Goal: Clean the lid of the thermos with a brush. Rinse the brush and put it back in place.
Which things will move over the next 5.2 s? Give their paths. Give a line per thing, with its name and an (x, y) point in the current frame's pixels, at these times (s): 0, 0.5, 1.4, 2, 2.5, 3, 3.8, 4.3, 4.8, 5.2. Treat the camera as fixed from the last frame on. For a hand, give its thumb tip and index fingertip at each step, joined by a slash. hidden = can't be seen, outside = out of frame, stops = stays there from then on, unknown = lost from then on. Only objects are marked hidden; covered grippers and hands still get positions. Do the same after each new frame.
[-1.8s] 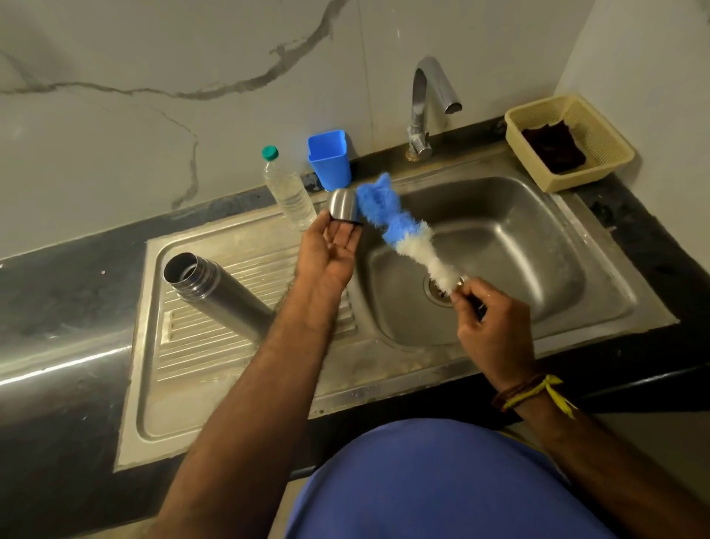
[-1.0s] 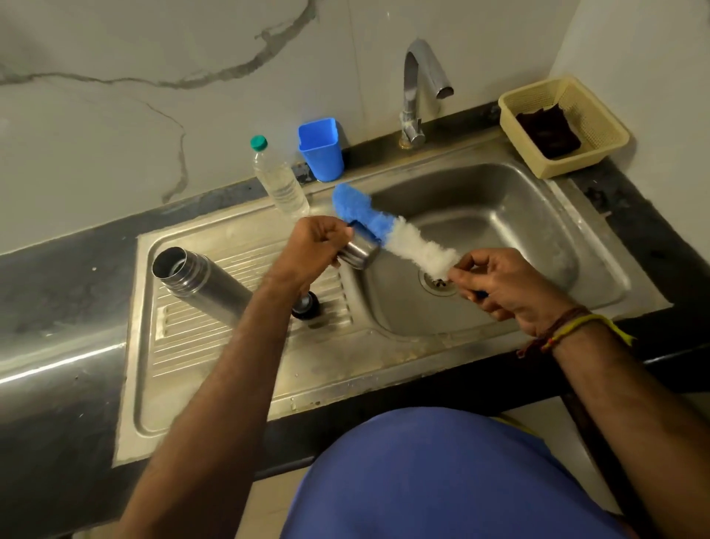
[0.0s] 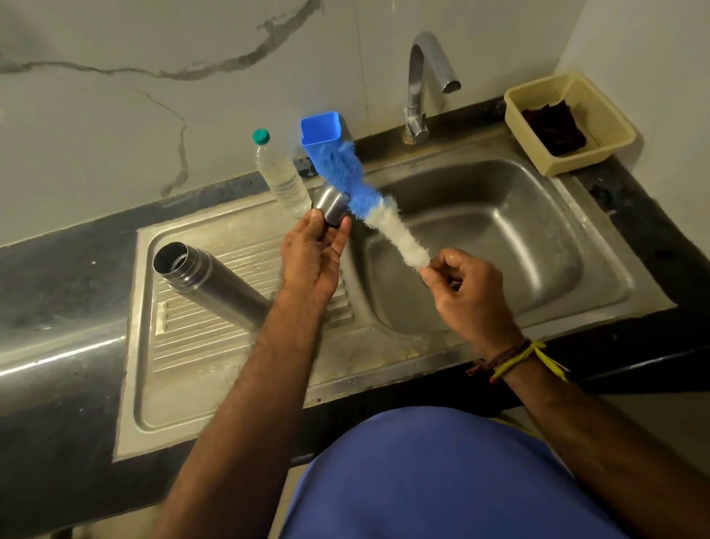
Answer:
blue and white bottle brush: (404, 242) (399, 258) (422, 265) (427, 263) (482, 237) (492, 211) (469, 207) (452, 214) (456, 215) (468, 219)
steel cup-shaped thermos lid: (332, 204) (336, 234) (289, 261) stops
left hand: (321, 217)/(327, 211) (326, 231)/(332, 233) (292, 272)/(289, 269) (342, 262)/(330, 246) (395, 167)/(384, 167) (427, 112)/(416, 112) (353, 260)/(335, 250) stops
right hand: (424, 269)/(436, 282) (422, 284)/(427, 292) (439, 290)/(442, 298) (443, 289)/(446, 297) (491, 265)/(495, 274) (510, 238)/(511, 245) (487, 230)/(487, 235) (464, 240)/(457, 243) (469, 239)/(462, 242) (486, 243)/(487, 248)

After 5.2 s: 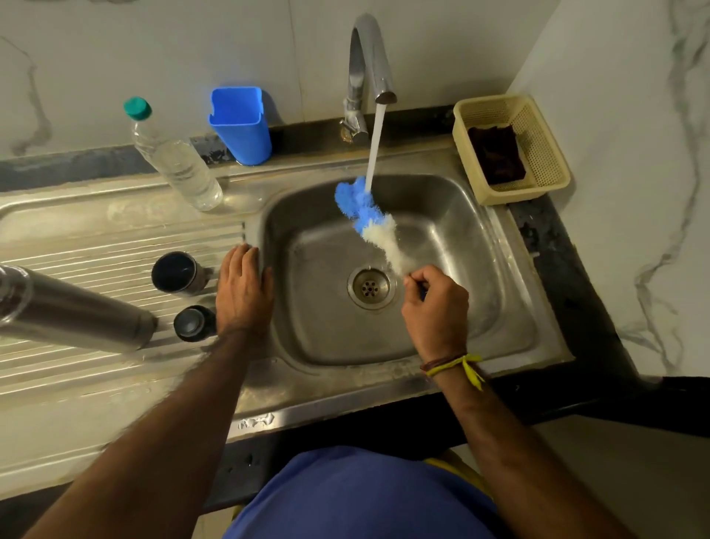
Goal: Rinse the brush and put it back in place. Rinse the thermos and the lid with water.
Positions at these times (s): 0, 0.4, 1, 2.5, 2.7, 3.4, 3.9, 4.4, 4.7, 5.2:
blue and white bottle brush: (392, 251) (398, 261) (401, 260) (271, 79) (242, 48) (230, 54) (234, 49) stops
steel thermos flask: (69, 311) (69, 311) (69, 311) (69, 311) (69, 311) (69, 311) (69, 311) (69, 311) (69, 311) (47, 303)
left hand: (266, 272)/(252, 254) (267, 271)/(253, 256) (268, 272)/(253, 255) (266, 271)/(252, 255) (266, 274)/(252, 255) (268, 287)/(254, 260) (271, 287)/(261, 267) (175, 361)/(151, 345) (134, 363)/(69, 358) (100, 317)/(38, 303)
right hand: (409, 279)/(409, 284) (419, 290)/(416, 295) (419, 290)/(420, 301) (274, 37)/(270, 33) outside (213, 4)/(204, 13) (315, 239)/(306, 224) (299, 308)/(300, 308) (230, 334)/(234, 327) (207, 317)/(211, 308)

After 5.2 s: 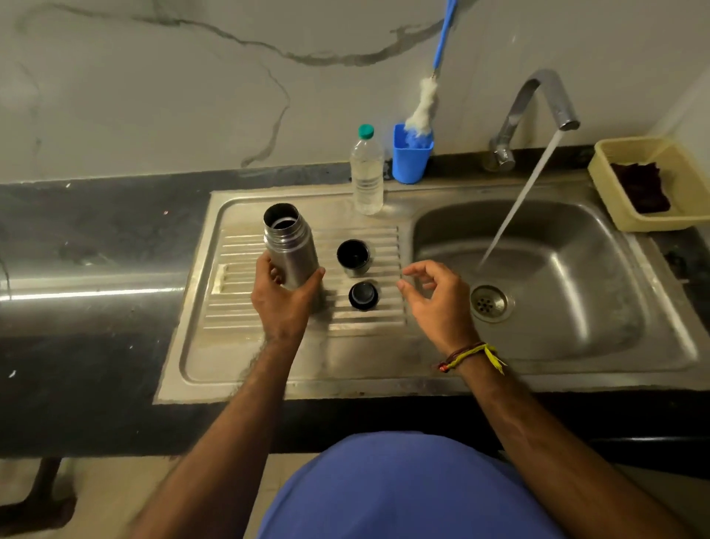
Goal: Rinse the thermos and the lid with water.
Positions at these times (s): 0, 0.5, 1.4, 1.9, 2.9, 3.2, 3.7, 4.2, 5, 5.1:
steel thermos flask: (294, 256) (469, 210) (512, 222) (517, 208) (499, 232) (511, 231) (512, 208) (527, 223) (516, 210) (510, 215)
left hand: (324, 271)/(287, 255) (488, 243)/(454, 207) (517, 250)/(498, 222) (525, 247)/(499, 213) (506, 280)/(482, 250) (531, 230)/(514, 191) (486, 178)/(474, 188) (516, 189)/(499, 193) (529, 186)/(519, 181) (516, 180)/(503, 184)
right hand: (399, 282)/(404, 275) (531, 240)/(539, 237) (509, 199)/(532, 186) (506, 190)/(536, 175) (492, 197)/(531, 169) (507, 234)/(498, 243) (547, 198)/(540, 212) (566, 214)/(558, 229) (504, 235)/(509, 205) (494, 233)/(512, 200)

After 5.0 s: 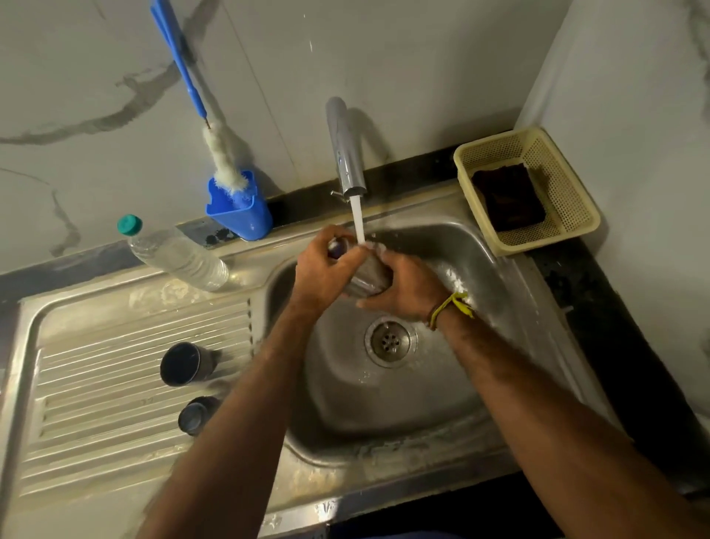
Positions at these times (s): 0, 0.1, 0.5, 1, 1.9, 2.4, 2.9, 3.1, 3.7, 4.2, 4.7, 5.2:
steel thermos flask: (362, 269) (359, 273) (367, 265) (363, 269) (356, 255) (350, 276) (360, 295) (360, 298) (378, 320) (385, 307) (297, 397) (45, 453)
left hand: (365, 241)/(355, 234) (353, 232)/(344, 236) (351, 240)/(360, 234) (385, 263)/(363, 229) (309, 234)/(286, 250) (275, 296)/(280, 302) (283, 321)/(275, 313) (284, 323)/(278, 316) (282, 342)/(272, 324) (259, 406)/(255, 373) (280, 488)/(247, 398) (114, 477)/(76, 451)
right hand: (355, 301)/(364, 254) (346, 298)/(364, 247) (347, 289)/(366, 250) (345, 290)/(371, 249) (389, 281)/(430, 235) (341, 261)/(371, 239) (341, 298)/(368, 252) (340, 302)/(367, 259) (409, 300)/(396, 308) (400, 309)/(377, 319) (268, 401)/(347, 313) (196, 435)/(198, 401)

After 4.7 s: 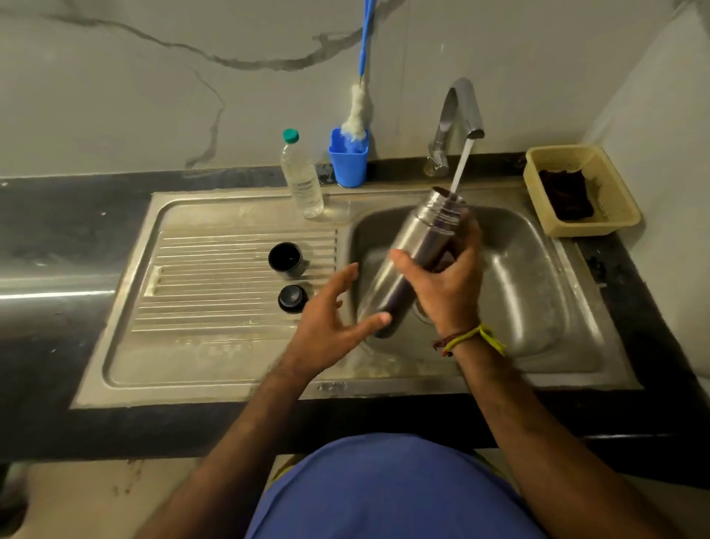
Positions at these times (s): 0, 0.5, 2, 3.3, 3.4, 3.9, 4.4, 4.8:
steel thermos flask: (410, 260) (225, 260) (238, 284) stops
black thermos stopper: (293, 298) (293, 298) (426, 246) (442, 205) (442, 211) (441, 206) (452, 211) (452, 212)
left hand: (388, 318)/(359, 268) (263, 291)/(232, 274) (380, 265)/(359, 233) (446, 194)/(448, 194) (442, 187)/(447, 191) (450, 190)/(448, 191) (421, 195)/(424, 196) (407, 232)/(408, 222)
right hand: (394, 254)/(456, 212) (305, 296)/(306, 277) (403, 253)/(421, 242) (453, 202)/(451, 194) (452, 196)/(447, 197) (459, 192)/(438, 202) (461, 197)/(442, 206) (434, 220)/(450, 203)

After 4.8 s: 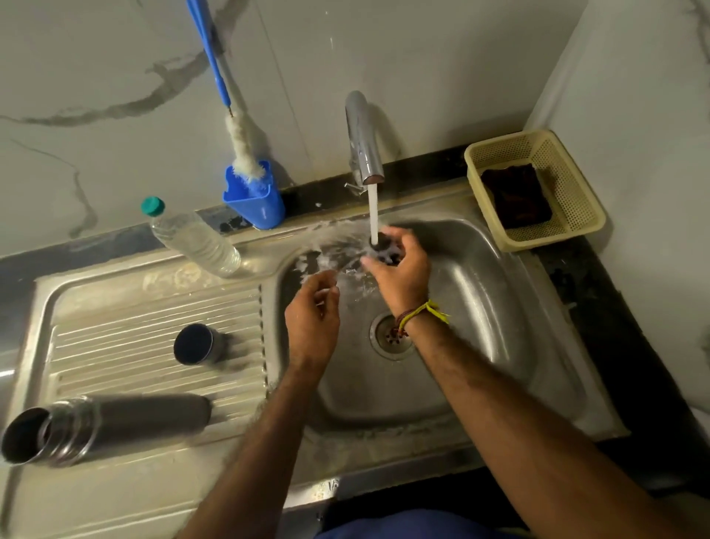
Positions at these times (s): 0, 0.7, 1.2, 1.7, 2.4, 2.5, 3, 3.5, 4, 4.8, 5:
steel cup-shaped thermos lid: (200, 345) (200, 345) (200, 345) (198, 344) (365, 238) (376, 234) (376, 221) (374, 236) (375, 253) (382, 249) (375, 251)
black thermos stopper: (384, 249) (338, 321) (250, 403) (236, 434) hidden hidden hidden hidden hidden hidden hidden
left hand: (332, 288)/(333, 273) (359, 318)/(332, 287) (276, 412)/(251, 389) (263, 436)/(217, 402) (357, 244)/(365, 232) (363, 232)/(376, 225) (372, 233)/(374, 218) (370, 241)/(379, 233) (365, 233)/(378, 233) (378, 232)/(388, 230) (359, 232)/(371, 230)
right hand: (364, 263)/(380, 239) (342, 300)/(355, 308) (294, 362)/(293, 359) (220, 366)/(205, 339) (355, 261)/(357, 259) (369, 265)/(366, 263) (377, 247)/(371, 250) (376, 258)/(376, 259) (365, 253)/(358, 254) (390, 242)/(372, 245) (391, 242)/(365, 245)

